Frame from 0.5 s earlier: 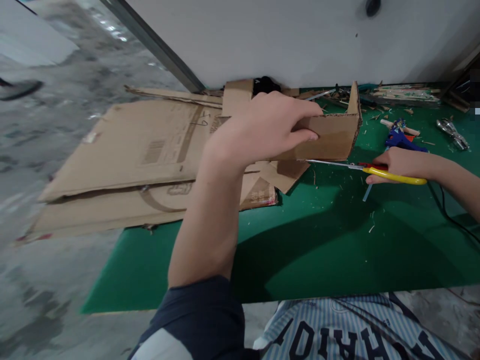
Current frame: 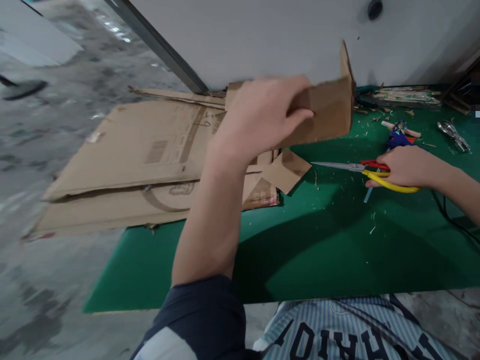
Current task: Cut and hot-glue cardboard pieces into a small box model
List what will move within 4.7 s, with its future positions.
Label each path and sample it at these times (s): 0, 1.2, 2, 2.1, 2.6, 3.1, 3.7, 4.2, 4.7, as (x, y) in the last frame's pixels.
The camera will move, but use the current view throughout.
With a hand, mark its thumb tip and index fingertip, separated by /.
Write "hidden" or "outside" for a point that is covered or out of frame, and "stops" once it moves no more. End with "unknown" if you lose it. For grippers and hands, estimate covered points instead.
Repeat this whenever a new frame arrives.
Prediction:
folded brown cardboard box model: (315, 108) (322, 83) (330, 101) (332, 103) (334, 105) (334, 106) stops
scissors with yellow and red handles: (365, 170) (369, 105) (369, 105) (369, 105) hidden hidden hidden hidden hidden
left hand: (308, 114)/(303, 110) (311, 83)/(309, 74) (330, 111)/(312, 8) (333, 114)/(337, 50) (337, 104)/(352, 88) (333, 99)/(346, 91) (332, 97)/(345, 90) stops
right hand: (363, 185)/(387, 176) (348, 89)/(341, 59) (351, 121)/(348, 78) (347, 123)/(342, 79) (338, 123)/(338, 83) (339, 131)/(337, 85) (337, 122)/(328, 85) stops

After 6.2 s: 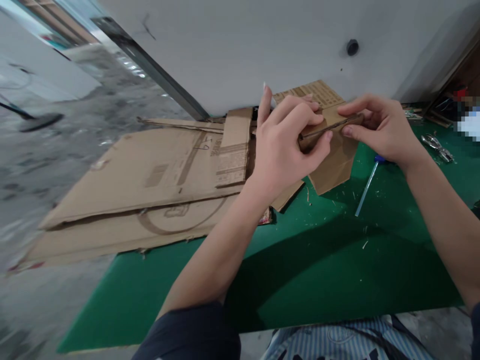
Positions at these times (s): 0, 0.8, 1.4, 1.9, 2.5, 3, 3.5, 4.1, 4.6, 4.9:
folded brown cardboard box model: (324, 138) (324, 138) (321, 140) (321, 139) (318, 137) (308, 133) (294, 108) (293, 104) (304, 133) (304, 134)
left hand: (324, 131)/(324, 126) (318, 138)/(316, 135) (315, 141)/(305, 139) (316, 141)/(301, 142) (310, 123)/(290, 141) (258, 60)/(250, 81) (247, 78)/(277, 114) (250, 69)/(291, 88) (266, 78)/(304, 102) (262, 70)/(304, 95)
right hand: (338, 134)/(335, 117) (334, 134)/(333, 122) (331, 138)/(327, 129) (324, 146)/(322, 134) (338, 138)/(323, 120) (338, 149)/(329, 145) (350, 145)/(329, 149) (339, 139)/(327, 127) (337, 141)/(330, 141) (336, 142)/(329, 129)

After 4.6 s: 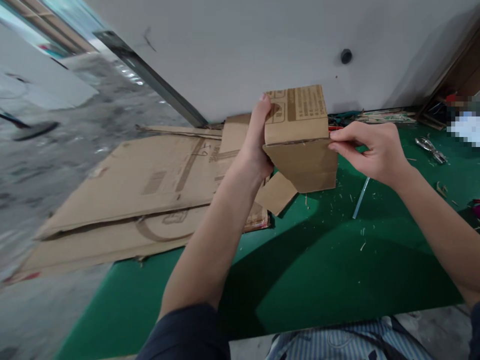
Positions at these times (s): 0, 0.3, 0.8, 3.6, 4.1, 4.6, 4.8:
folded brown cardboard box model: (300, 139) (300, 140) (312, 130) hidden hidden (273, 105) (256, 91)
left hand: (263, 88)/(299, 109) (258, 81)/(300, 103) (280, 120)/(294, 97) unknown
right hand: (332, 146)/(325, 146) (331, 147)/(324, 135) (335, 141)/(328, 98) (343, 147)/(335, 139) (335, 145)/(331, 135) (336, 140)/(334, 127) (337, 139)/(339, 128)

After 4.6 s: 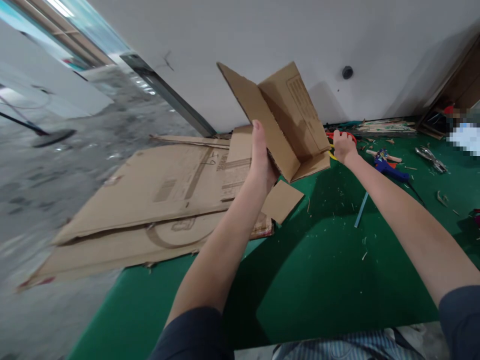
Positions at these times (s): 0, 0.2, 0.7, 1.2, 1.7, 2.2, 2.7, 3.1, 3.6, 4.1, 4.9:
folded brown cardboard box model: (279, 120) (265, 109) (258, 107) (251, 109) (256, 108) (262, 114) (266, 118) (265, 117) (268, 118) (269, 119) (278, 122)
scissors with yellow and red handles: (331, 143) (333, 140) (338, 122) (355, 136) (346, 160) (343, 164) stops
left hand: (254, 116)/(283, 119) (236, 112)/(274, 109) (227, 113)/(267, 105) (218, 110)/(252, 93) (221, 114)/(256, 93) (228, 112)/(259, 94) (241, 114)/(274, 106) (242, 114)/(279, 111) (243, 114)/(274, 113) (244, 113)/(272, 112) (256, 118)/(282, 119)
right hand: (338, 149)/(336, 136) (340, 148)/(341, 137) (334, 137)/(340, 129) (339, 150)/(348, 145) (338, 173)/(349, 163) (338, 173)/(348, 165) (337, 174)/(349, 168) (337, 171)/(349, 168) (337, 173)/(351, 169) (338, 168)/(349, 169) (339, 168)/(349, 168)

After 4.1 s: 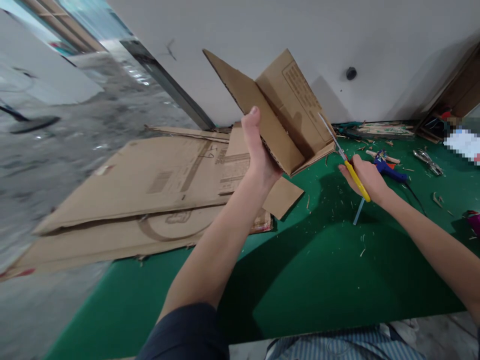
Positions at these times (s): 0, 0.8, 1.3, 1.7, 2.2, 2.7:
folded brown cardboard box model: (275, 113) (284, 117) (286, 119) (295, 125) (296, 123) (302, 128)
left hand: (252, 105)/(279, 106) (263, 111)/(288, 114) (262, 113)/(288, 118) (269, 118)/(296, 121) (274, 119)/(299, 119) (280, 123)/(304, 128)

